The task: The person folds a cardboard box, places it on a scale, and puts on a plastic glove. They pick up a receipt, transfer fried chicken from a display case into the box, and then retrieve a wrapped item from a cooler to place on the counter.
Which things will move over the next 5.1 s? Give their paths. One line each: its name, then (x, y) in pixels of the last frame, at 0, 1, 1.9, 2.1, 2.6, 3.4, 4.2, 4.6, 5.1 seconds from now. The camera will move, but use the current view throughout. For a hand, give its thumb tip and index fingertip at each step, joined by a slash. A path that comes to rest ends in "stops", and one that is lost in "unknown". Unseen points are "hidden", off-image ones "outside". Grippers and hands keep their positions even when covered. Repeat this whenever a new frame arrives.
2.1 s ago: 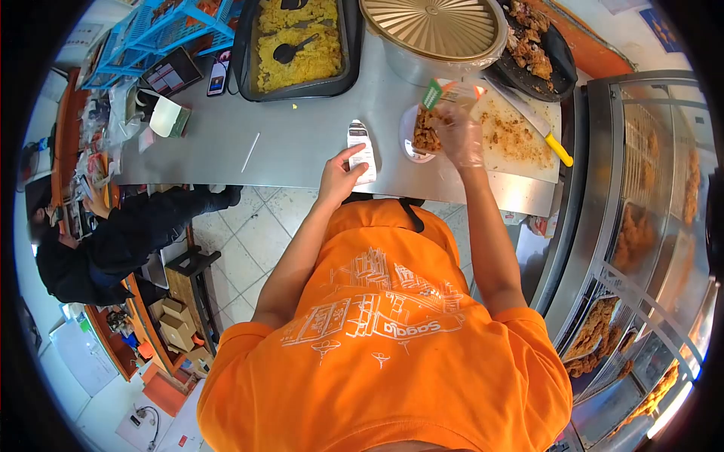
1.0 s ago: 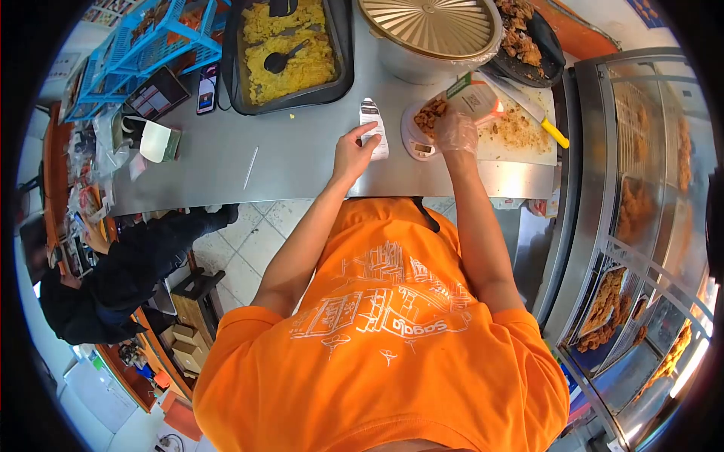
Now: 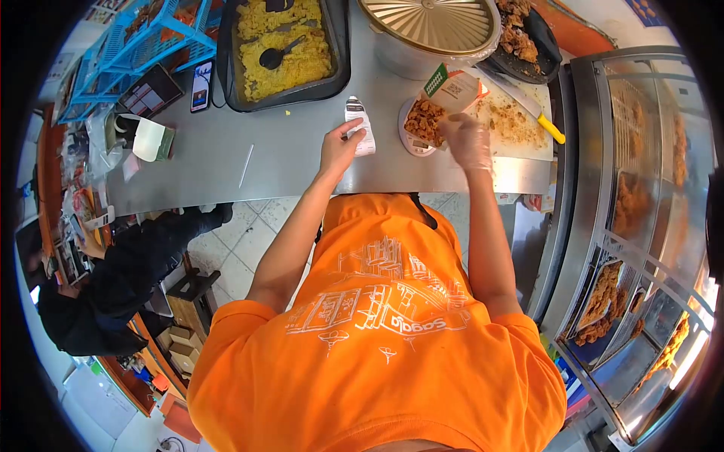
left hand: (364, 134)/(363, 123) (356, 133)/(355, 123) (353, 133)/(353, 123) (351, 132)/(351, 122) (352, 129)/(352, 119) (347, 135)/(347, 126) (352, 135)/(352, 126) (344, 136)/(345, 127) (350, 134)/(351, 126)
right hand: (444, 119)/(452, 121) (488, 126)/(480, 129) (416, 107)/(429, 109) (422, 105)/(430, 107) (519, 121)/(509, 134) (463, 120)/(460, 121) (422, 113)/(427, 110) (463, 124)/(460, 115) (419, 117)/(423, 115)

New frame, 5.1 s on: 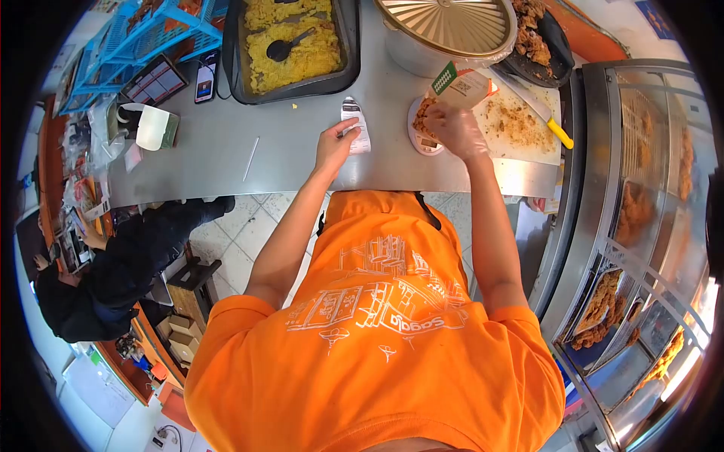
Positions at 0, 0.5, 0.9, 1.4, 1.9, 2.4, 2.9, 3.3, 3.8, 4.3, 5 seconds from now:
small green and orange box of chicken bites: (443, 106) (443, 106) (443, 106) (443, 106) (443, 106) (443, 109) (222, 152) (188, 146) (186, 133) stops
paper receipt: (355, 125) (355, 125) (355, 125) (355, 125) (355, 125) (355, 125) (356, 118) (241, 134) (217, 158) stops
large white takeaway box: (155, 128) (155, 128) (155, 128) (155, 128) (155, 128) (155, 128) (155, 128) (155, 128) (155, 128) (177, 126) (248, 119)
thin white wrapped straw: (250, 158) (250, 158) (250, 158) (250, 158) (250, 158) (250, 158) (250, 158) (250, 158) (256, 152) (263, 145) hidden
handful of chicken bites: hidden (468, 117) (509, 145) (498, 182) hidden hidden hidden hidden hidden hidden hidden
left hand: (358, 131)/(359, 122) (353, 133)/(354, 124) (361, 130)/(361, 120) (359, 137)/(358, 125) (362, 144)/(358, 115) (414, 113)/(411, 108) (218, 174)/(218, 169) (188, 171)/(188, 164) (166, 153)/(166, 155) (144, 135)/(141, 133) (216, 169)/(220, 162)
right hand: (430, 117)/(433, 115) (457, 121)/(457, 119) (508, 130)/(508, 118) (515, 171)/(507, 169) (664, 310)/(665, 310) (503, 150)/(502, 146) (351, 146)/(364, 133) (227, 155)/(226, 147) (209, 161)/(208, 150) (257, 161)/(258, 155) (338, 131)/(346, 122)

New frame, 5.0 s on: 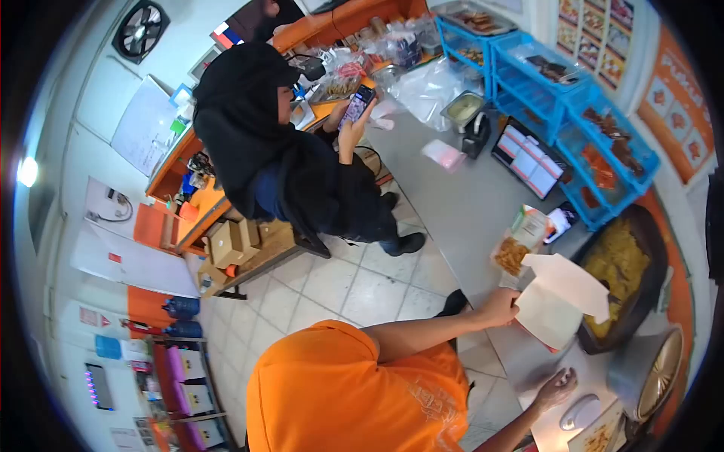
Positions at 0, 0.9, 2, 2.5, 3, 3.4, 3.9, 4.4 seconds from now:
large white takeaway box: (557, 305) hidden hidden hidden (557, 326) stops
paper-wrapped rice ball: hidden hidden hidden hidden hidden outside (543, 329) (540, 323)
left hand: (517, 306)/(521, 303) outside unknown

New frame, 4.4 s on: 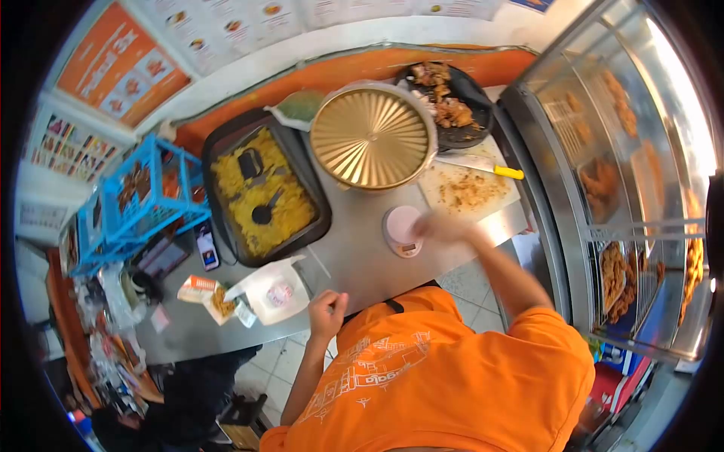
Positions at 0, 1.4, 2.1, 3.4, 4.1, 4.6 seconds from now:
sliding glass display case door: (605, 141) (624, 131) (639, 163) (653, 170) stops
black stone pestle: (473, 97) (473, 97) (473, 97) (473, 97) (464, 113) (466, 86)
left hand: (343, 294)/(340, 302) (592, 83)/(565, 52) (611, 117)/(584, 85) (481, 191)/(479, 189) (468, 209)/(464, 206) (451, 230)/(447, 227)
right hand: (426, 230)/(421, 228) (529, 189)/(538, 173) (526, 160)/(529, 147) (462, 123)/(454, 112) (472, 115)/(472, 100) (472, 96)/(475, 80)

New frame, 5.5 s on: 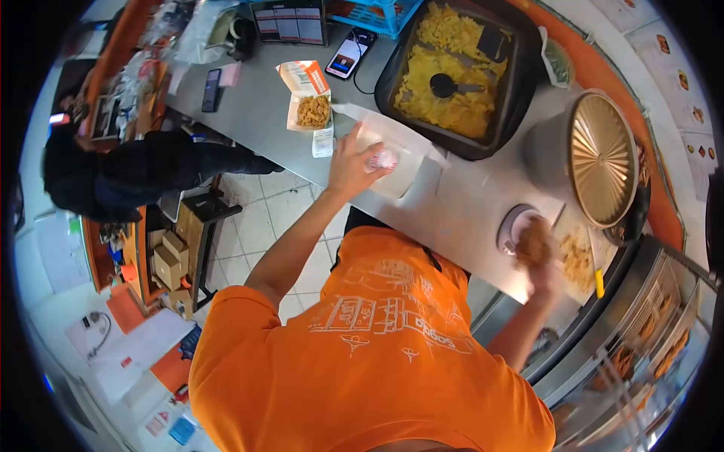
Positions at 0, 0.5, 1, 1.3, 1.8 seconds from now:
large white takeaway box: (387, 156) (383, 155) (402, 162) stops
paper-wrapped rice ball: (382, 159) (357, 154) (350, 151) stops
fried chicken piece: (532, 241) (372, 150) (310, 138) (267, 132) hidden
left hand: (384, 168)/(381, 144) (352, 186)/(353, 168) (285, 160)/(294, 145) (245, 114)/(242, 103) (287, 68)/(285, 67)
right hand: (550, 227)/(533, 215) (364, 155)/(384, 139) (259, 62)/(278, 37) (240, 58)/(262, 40) (246, 112)/(272, 92)

